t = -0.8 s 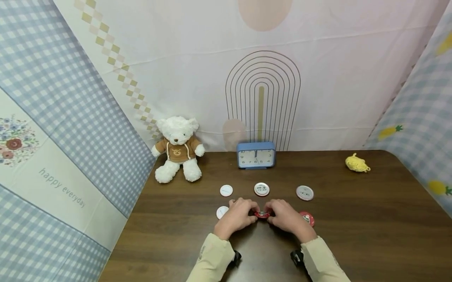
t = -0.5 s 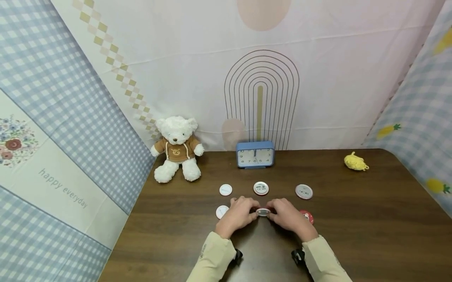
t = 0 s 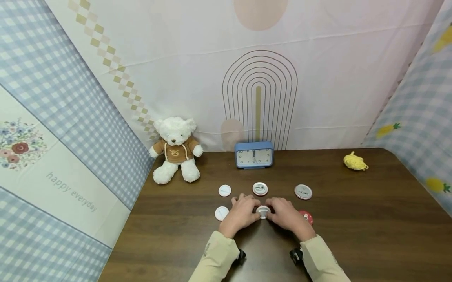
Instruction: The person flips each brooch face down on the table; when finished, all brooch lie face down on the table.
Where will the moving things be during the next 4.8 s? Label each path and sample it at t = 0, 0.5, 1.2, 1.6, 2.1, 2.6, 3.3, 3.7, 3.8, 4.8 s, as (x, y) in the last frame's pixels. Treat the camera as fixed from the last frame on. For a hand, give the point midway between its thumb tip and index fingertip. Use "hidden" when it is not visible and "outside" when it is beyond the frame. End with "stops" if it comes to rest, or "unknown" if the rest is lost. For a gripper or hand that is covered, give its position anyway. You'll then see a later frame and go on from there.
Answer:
left hand: (261, 213) (260, 212) (261, 211) (264, 207) (274, 204) (284, 207) (299, 217) (301, 220) (301, 219) (303, 217)
right hand: (267, 213) (268, 212) (267, 212) (269, 204) (280, 202) (294, 209) (306, 220) (306, 221) (306, 220) (310, 215)

